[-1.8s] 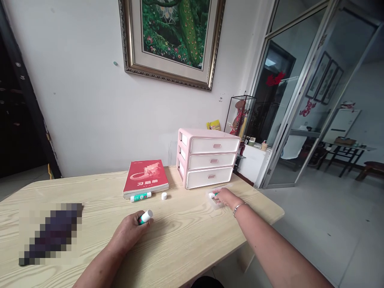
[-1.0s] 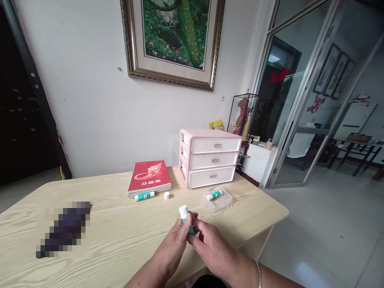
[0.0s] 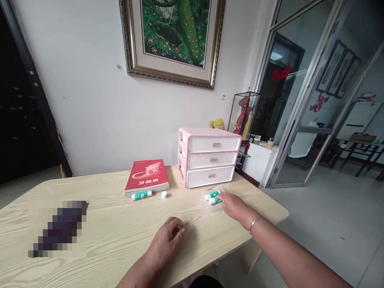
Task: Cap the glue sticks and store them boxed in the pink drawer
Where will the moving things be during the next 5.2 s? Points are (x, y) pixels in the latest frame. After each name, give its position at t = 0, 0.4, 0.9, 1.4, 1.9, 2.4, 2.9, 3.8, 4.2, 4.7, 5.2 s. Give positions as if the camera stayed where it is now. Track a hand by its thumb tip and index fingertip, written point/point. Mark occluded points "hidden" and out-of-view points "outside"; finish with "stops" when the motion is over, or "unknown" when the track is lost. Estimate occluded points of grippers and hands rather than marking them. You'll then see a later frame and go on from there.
green and white glue stick: (217, 201) (212, 203) (207, 205) stops
green and white glue stick: (142, 195) (142, 195) (144, 194) (144, 199) (144, 197) (149, 197) (148, 200) (146, 203) (147, 203) (147, 203) (150, 203)
small white cap: (164, 194) (164, 194) (164, 194) (161, 195) (161, 192) (159, 190) (157, 194) (154, 199) stops
left hand: (183, 229)/(185, 233) (179, 229)/(181, 234) (142, 201)/(146, 191) (144, 202)/(144, 199) (145, 200)/(149, 196) (149, 199)/(154, 198) (150, 203)/(150, 208) (150, 203)/(149, 213) (151, 203)/(149, 212) (151, 203)/(151, 210) (153, 205)/(155, 202)
right hand: (224, 202)/(214, 200) (211, 212)/(201, 211) (171, 206)/(164, 199) (162, 198)/(161, 195) (160, 191)/(159, 185) (160, 189)/(158, 184) (157, 195)/(154, 188) (153, 198)/(151, 198) (153, 198)/(151, 196) (153, 198)/(151, 195) (154, 193)/(155, 201)

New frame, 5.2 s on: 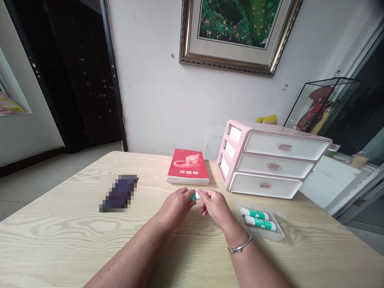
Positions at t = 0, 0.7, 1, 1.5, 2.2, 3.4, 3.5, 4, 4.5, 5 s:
green and white glue stick: (192, 198) (191, 196) (184, 201) (179, 200) (197, 197) (254, 230) stops
small white cap: (197, 196) (197, 193) (189, 193) (182, 191) (198, 190) (247, 229) (249, 230) (249, 230) hidden hidden
left hand: (195, 201)/(196, 198) (197, 200)/(196, 198) (189, 186)/(189, 204) (183, 186)/(182, 198) (192, 189)/(201, 190) (196, 200)/(189, 211) (196, 201)/(189, 210) (220, 228)/(222, 210) (263, 232)/(255, 206) (254, 236)/(256, 211)
right hand: (198, 188)/(197, 197) (207, 183)/(202, 197) (203, 186)/(200, 197) (198, 190)/(196, 200) (198, 199)/(196, 187) (271, 233)/(260, 230) (280, 228)/(268, 218) (278, 245)/(264, 223) (281, 240)/(266, 225) (279, 240)/(265, 225)

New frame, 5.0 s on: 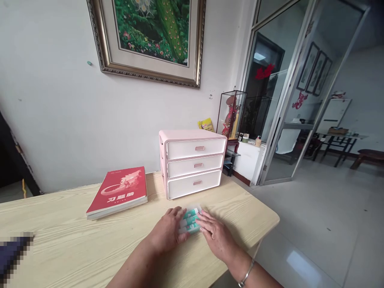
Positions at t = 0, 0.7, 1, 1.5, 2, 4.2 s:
green and white glue stick: (190, 214) (183, 215) (172, 207) (169, 199) hidden hidden
green and white glue stick: (191, 221) (187, 220) (175, 211) (172, 203) hidden hidden
green and white glue stick: (193, 228) (190, 225) (179, 215) (175, 207) hidden hidden
clear plastic box with lid: (190, 222) (187, 220) (175, 212) (171, 203) (194, 183) hidden
white drawer with pink handle: (196, 184) (196, 184) (195, 184) (200, 189) (209, 205) (194, 183)
left hand: (187, 235)/(189, 210) (183, 233)/(183, 210) (170, 222)/(169, 204) (168, 215)/(166, 199) (194, 190)/(189, 178) (106, 224)/(109, 210)
right hand: (204, 228)/(193, 220) (203, 193)/(203, 194) (198, 178)/(196, 183) (201, 186)/(200, 191) (211, 198)/(208, 204) (129, 221)/(134, 203)

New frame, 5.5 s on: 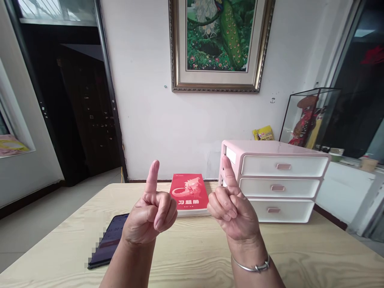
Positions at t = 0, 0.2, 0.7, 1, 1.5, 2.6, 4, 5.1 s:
white drawer with pink handle: (274, 211) (274, 211) (274, 211) (274, 211) (274, 211) (275, 213) (307, 252) (311, 253)
left hand: (165, 213)/(156, 162) (165, 213)/(156, 162) (163, 212)/(154, 161) (165, 212)/(155, 161) (165, 211)/(157, 162) (202, 256)/(207, 258) (199, 253)/(205, 258) (200, 252)/(206, 256)
right hand: (227, 197)/(223, 159) (227, 196)/(222, 159) (223, 194)/(218, 161) (222, 195)/(219, 161) (222, 196)/(217, 162) (270, 210)/(267, 217) (304, 246)/(305, 257) unknown

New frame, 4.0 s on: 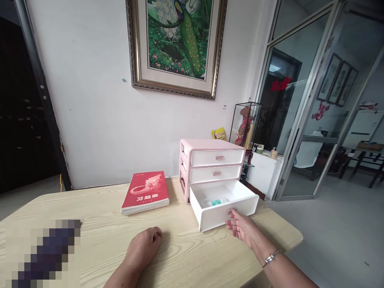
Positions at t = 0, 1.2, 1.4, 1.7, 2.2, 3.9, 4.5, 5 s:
green and white glue stick: hidden hidden hidden (212, 188) (179, 223) (162, 234) (161, 227) (163, 228)
green and white glue stick: hidden hidden hidden (214, 192) (182, 231) (165, 241) (164, 232) (167, 234)
green and white glue stick: hidden hidden hidden (216, 197) (184, 240) (168, 248) (167, 238) (170, 239)
clear plastic box with lid: (216, 202) (213, 200) (212, 200) (215, 191) (184, 232) (170, 238) (168, 232) (170, 232)
white drawer with pink handle: (230, 213) (230, 212) (230, 212) (230, 212) (230, 212) hidden (214, 192) (214, 192)
left hand: (155, 237)/(161, 239) (156, 236)/(161, 238) (155, 236)/(161, 238) (156, 236)/(161, 237) (173, 257)/(163, 209) (160, 257)/(166, 223) (157, 255)/(162, 222) (160, 253)/(166, 223)

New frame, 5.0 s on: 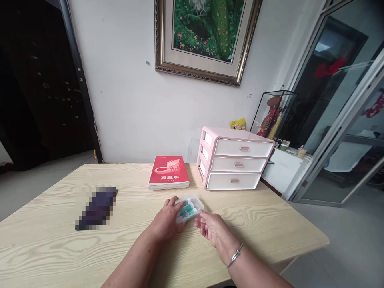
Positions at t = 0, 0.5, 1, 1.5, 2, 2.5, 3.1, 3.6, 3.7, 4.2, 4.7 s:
green and white glue stick: (185, 205) (187, 208) (187, 208) (186, 209) (186, 209) (194, 218) (195, 217) (195, 217) (194, 217) (197, 215) (164, 194)
green and white glue stick: (187, 210) (190, 212) (190, 213) (190, 214) (189, 215) (195, 226) stops
green and white glue stick: (190, 215) (190, 218) (191, 220) (191, 222) (191, 224) (197, 235) stops
clear plastic box with lid: (190, 210) (190, 210) (190, 211) (190, 212) (190, 217) (196, 225) (196, 225) (196, 226) stops
left hand: (182, 224)/(187, 202) (186, 225)/(190, 203) (182, 228)/(190, 202) (188, 225)/(188, 202) (182, 201)/(184, 199) (189, 200)/(189, 199) (185, 206)/(186, 211) (183, 207)/(186, 208) (182, 208)/(184, 203) (199, 221)/(200, 209) (166, 198)/(166, 192)
right hand: (198, 209)/(199, 214) (199, 205)/(197, 209) (188, 215)/(186, 221) unknown

